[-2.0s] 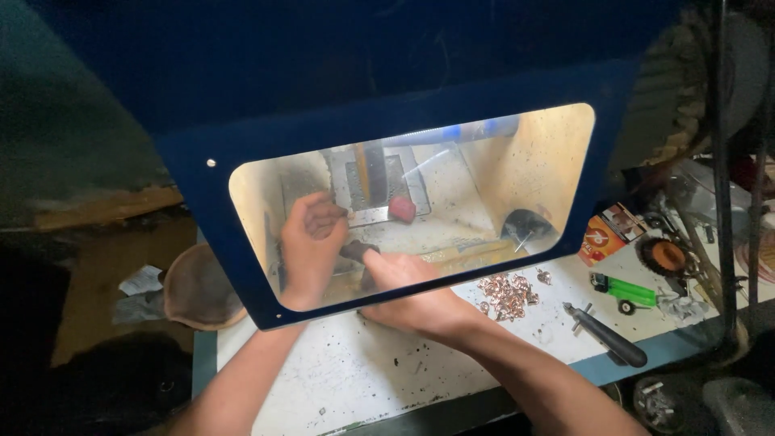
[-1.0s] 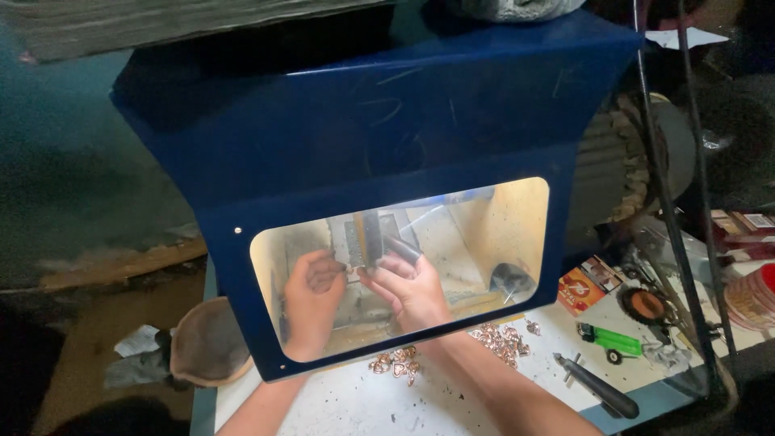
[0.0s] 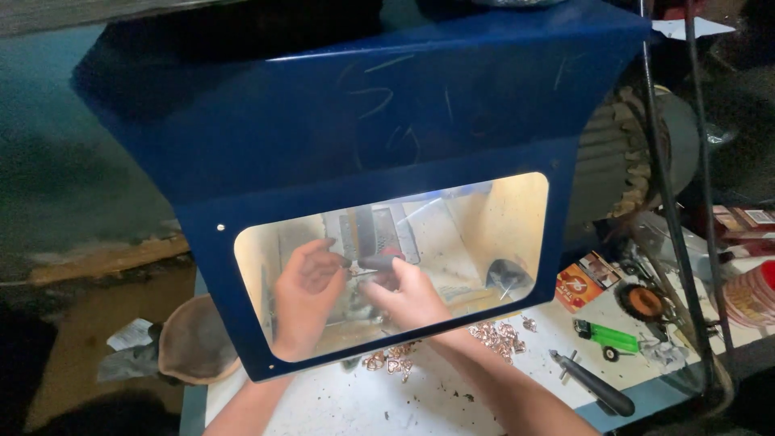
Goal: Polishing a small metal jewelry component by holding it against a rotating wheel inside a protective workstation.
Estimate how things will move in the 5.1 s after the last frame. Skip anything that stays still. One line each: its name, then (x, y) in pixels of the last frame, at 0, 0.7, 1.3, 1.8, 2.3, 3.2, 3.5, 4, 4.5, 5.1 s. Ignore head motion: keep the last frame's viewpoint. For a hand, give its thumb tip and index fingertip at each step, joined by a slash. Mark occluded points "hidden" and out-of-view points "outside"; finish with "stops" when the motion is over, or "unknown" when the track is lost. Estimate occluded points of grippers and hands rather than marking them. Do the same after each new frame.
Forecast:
left hand: (343, 274)/(331, 240) (350, 275)/(345, 246) (353, 270)/(351, 250) (352, 269)/(350, 250) (348, 268)/(345, 250) (351, 285)/(354, 279) (353, 279)/(355, 276) (350, 273)/(351, 268) (350, 269)/(339, 247) (345, 266)/(336, 245)
right hand: (356, 292)/(357, 280) (364, 287)/(363, 304) (356, 264)/(360, 278) (350, 261)/(358, 280) (344, 261)/(353, 278) (352, 294)/(352, 305) (355, 289)/(370, 296) (358, 275)/(369, 304) (358, 262)/(369, 284) (349, 257)/(364, 286)

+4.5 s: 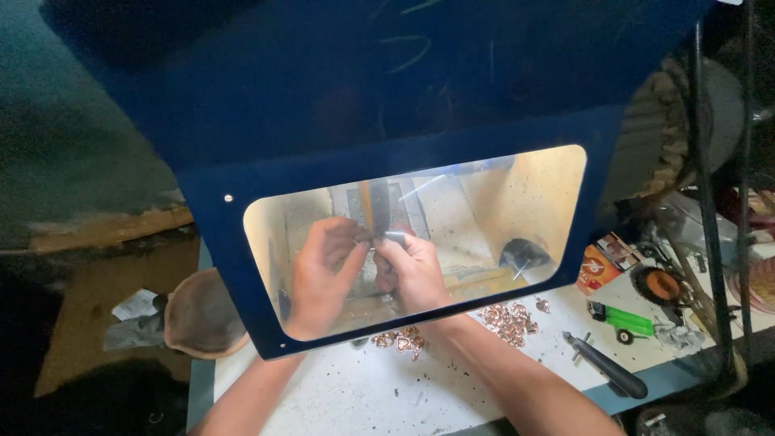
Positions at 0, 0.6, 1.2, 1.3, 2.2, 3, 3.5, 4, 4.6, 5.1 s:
left hand: (365, 247)/(353, 224) (359, 243)/(350, 221) (357, 243)/(351, 227) (361, 248)/(355, 232) (367, 257)/(366, 260) (373, 260)/(363, 244) (370, 240)/(359, 234) (368, 231)/(341, 235) (364, 239)/(345, 251) (363, 235)/(345, 247)
right hand: (373, 240)/(385, 264) (363, 235)/(380, 265) (361, 235)/(379, 265) (362, 240)/(379, 271) (371, 265)/(367, 255) (384, 253)/(393, 235) (384, 240)/(381, 244) (383, 236)/(391, 243) (381, 239)/(384, 249) (380, 239)/(381, 249)

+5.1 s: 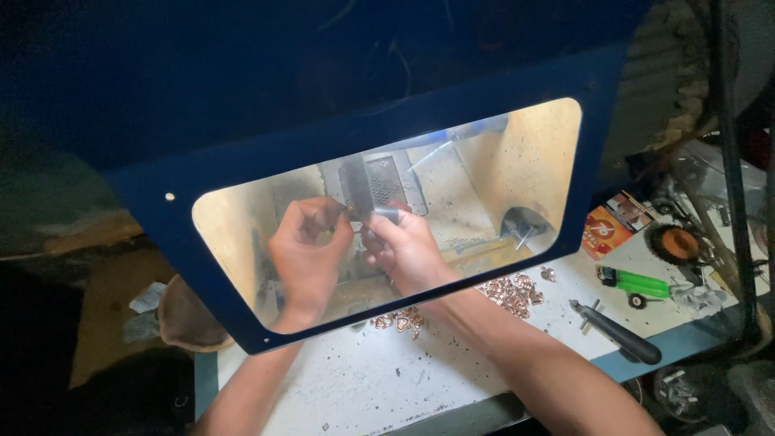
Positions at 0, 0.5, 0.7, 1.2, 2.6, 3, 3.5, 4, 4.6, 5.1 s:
small copper-colored jewelry piece: (355, 216) (359, 219) (358, 219) (368, 244) hidden hidden hidden hidden hidden hidden
small copper-colored jewelry piece: hidden hidden hidden hidden (406, 308) (362, 235) (357, 230) (356, 237) (357, 230) (357, 229)
left hand: (342, 217)/(322, 232) (351, 220)/(325, 234) (347, 222)/(322, 234) (369, 252)/(348, 250) (353, 238)/(355, 234) (352, 242)/(356, 232) (349, 239)/(352, 227) (350, 235)/(357, 230) (348, 224)/(355, 214) (350, 229)/(357, 222)
right hand: (361, 219)/(363, 230) (368, 216)/(370, 226) (366, 218)/(364, 225) (363, 245)/(369, 230) (416, 319)/(415, 306) (358, 250)/(367, 215) (348, 245)/(358, 211) (356, 244)/(352, 255) (349, 223)/(366, 242) (350, 222)/(373, 243)

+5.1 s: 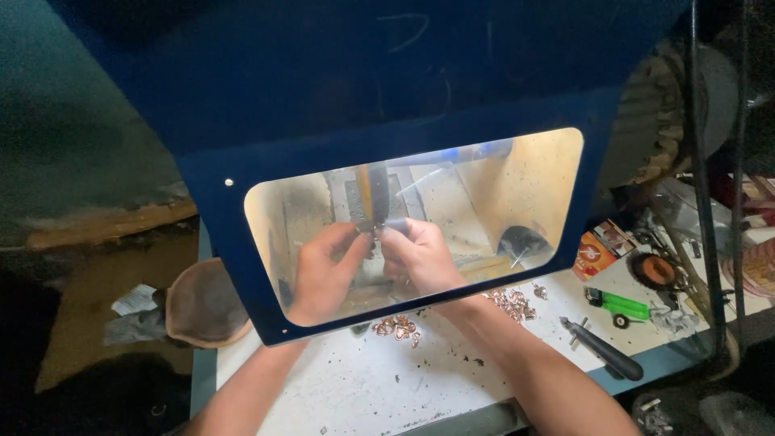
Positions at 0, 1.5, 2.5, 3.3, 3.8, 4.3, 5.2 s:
small copper-colored jewelry piece: (374, 234) (375, 236) (377, 262) (372, 242) (376, 234) stops
left hand: (366, 234)/(372, 228) (366, 241)/(363, 225) (374, 262)/(380, 256) (368, 245)/(368, 239) (371, 240)/(364, 225) (365, 237)/(360, 222) (365, 236)/(359, 223)
right hand: (369, 226)/(391, 247) (370, 239)/(385, 263) (376, 264)/(374, 278) (375, 245)/(388, 268) (376, 229)/(399, 254) (369, 224)/(391, 250) (366, 220)/(387, 248)

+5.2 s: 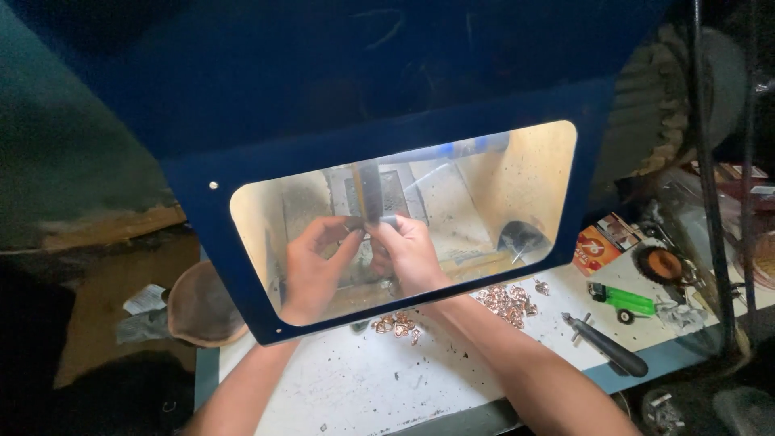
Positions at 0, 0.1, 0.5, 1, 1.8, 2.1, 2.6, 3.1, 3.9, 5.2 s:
left hand: (361, 234)/(355, 222) (359, 233)/(353, 222) (363, 248)/(360, 235) (357, 243)/(362, 237) (363, 249)/(361, 242) (365, 245)/(360, 232) (367, 230)/(356, 220) (366, 229)/(350, 221) (372, 247)/(368, 236) (364, 221)/(362, 213)
right hand: (361, 219)/(381, 246) (360, 219)/(380, 244) (367, 242)/(382, 269) (369, 245)/(378, 271) (372, 248)/(387, 261) (370, 239)/(365, 248) (376, 223)/(372, 233) (372, 221)/(372, 235) (374, 238)/(373, 247) (376, 221)/(384, 230)

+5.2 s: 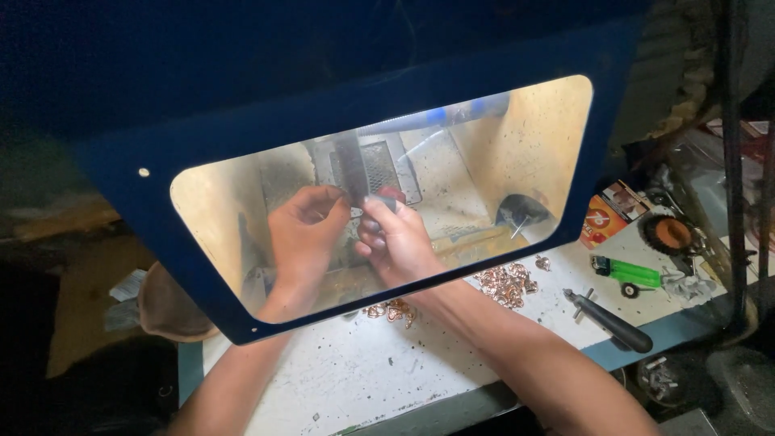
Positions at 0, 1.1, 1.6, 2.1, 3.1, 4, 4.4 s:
left hand: (346, 200)/(345, 191) (349, 211)/(344, 202) (341, 207)/(338, 199) (344, 223)/(338, 222) (344, 223)/(339, 214) (351, 203)/(327, 188) (349, 200)/(328, 189)
right hand: (360, 199)/(369, 209) (357, 202)/(362, 217) (345, 197)/(357, 217) (343, 214)/(343, 227) (345, 212)/(352, 225) (353, 208)/(379, 178) (346, 206)/(373, 173)

